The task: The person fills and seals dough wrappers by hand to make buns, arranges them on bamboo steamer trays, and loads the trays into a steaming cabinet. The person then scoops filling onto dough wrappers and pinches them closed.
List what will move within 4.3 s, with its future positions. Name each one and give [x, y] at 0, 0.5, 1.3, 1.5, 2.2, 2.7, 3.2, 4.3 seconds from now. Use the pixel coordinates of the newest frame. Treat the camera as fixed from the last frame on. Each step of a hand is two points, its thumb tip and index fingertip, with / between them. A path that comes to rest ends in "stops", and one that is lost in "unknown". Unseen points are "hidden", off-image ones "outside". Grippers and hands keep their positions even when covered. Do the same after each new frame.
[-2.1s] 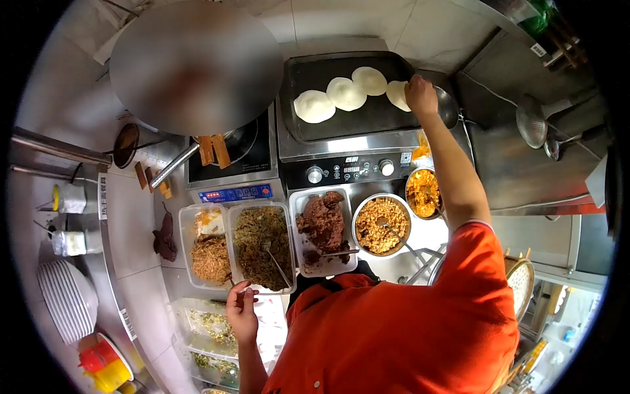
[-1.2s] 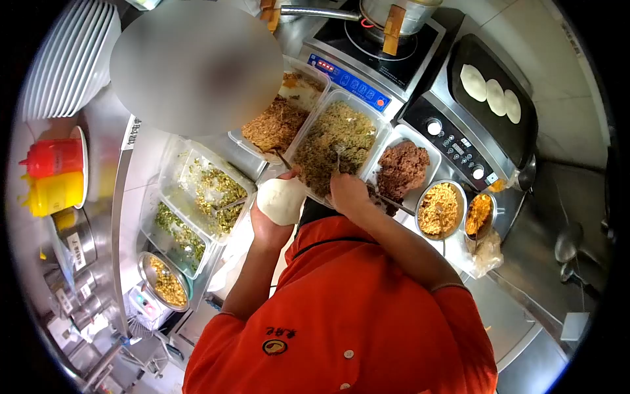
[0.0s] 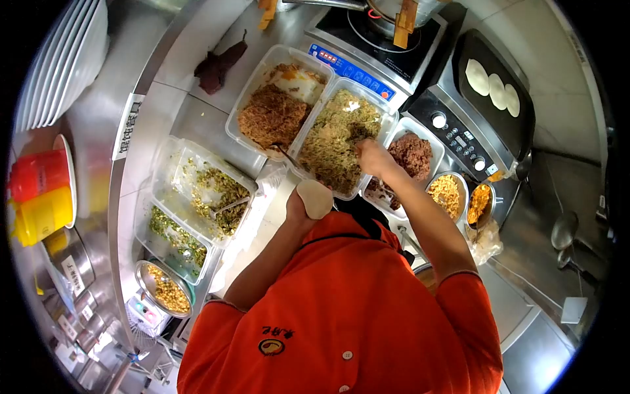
white dough wrapper: [315, 199] [329, 172] [339, 146] [338, 145] [303, 158] [341, 132] [338, 142] [316, 143]
metal filling spoon: [356, 144] [371, 153] [352, 169] [357, 161] [361, 148] [368, 150] [354, 168] [377, 144]
left hand: [303, 183]/[315, 181] [340, 174]/[337, 162] [322, 126]/[344, 124] [312, 123]/[336, 118] [284, 147]/[299, 133] [321, 121]/[339, 113] [319, 120]/[339, 118] [293, 131]/[309, 121]
right hand: [361, 154]/[361, 154] [383, 167]/[374, 166] [373, 185]/[362, 190] [382, 178]/[370, 182] [365, 155]/[365, 154] [380, 170]/[378, 156] [374, 182]/[363, 187] [390, 161]/[380, 160]

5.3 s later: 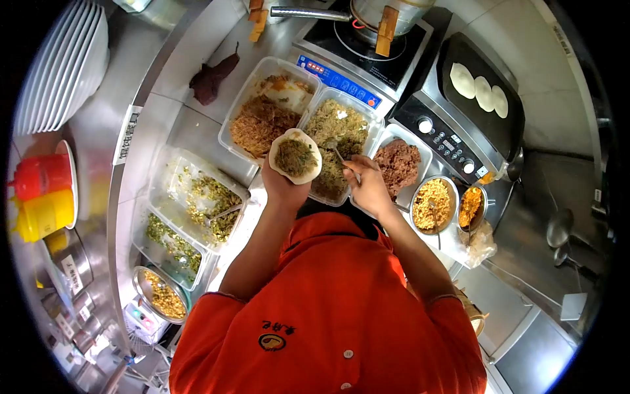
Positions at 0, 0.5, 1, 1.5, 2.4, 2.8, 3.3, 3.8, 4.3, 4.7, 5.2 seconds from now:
white dough wrapper: [294, 157] [311, 178] [312, 188] [313, 196] [307, 192] [306, 192] [303, 191] [305, 194] [314, 203] [304, 207] [276, 206]
left hand: [294, 152]/[291, 136] [288, 160]/[310, 151] [304, 166]/[317, 164] [309, 170]/[326, 171] [299, 159]/[317, 175] [295, 158]/[315, 174] [281, 156]/[308, 169] [297, 168]/[313, 180] [309, 174]/[319, 183] [295, 188]/[305, 192] [261, 185]/[281, 189]
right hand: [347, 166]/[348, 155] [331, 174]/[332, 170] [330, 180]/[329, 173] [332, 189]/[330, 183] [326, 192]/[319, 178] [326, 193]/[319, 184] [320, 190]/[315, 177] [324, 187]/[321, 179] [335, 205]/[330, 200] [327, 195]/[318, 184] [325, 149]/[321, 141]

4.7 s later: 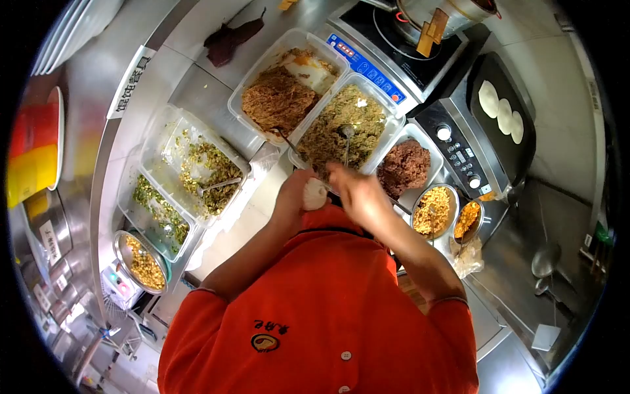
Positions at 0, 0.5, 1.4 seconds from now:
white dough wrapper: [314, 194] [287, 189] [330, 155]
left hand: [307, 172]/[317, 178] [273, 163]/[295, 171] [319, 132]/[339, 133]
right hand: [341, 185]/[334, 172] [343, 135]/[340, 126] [373, 160]/[374, 136]

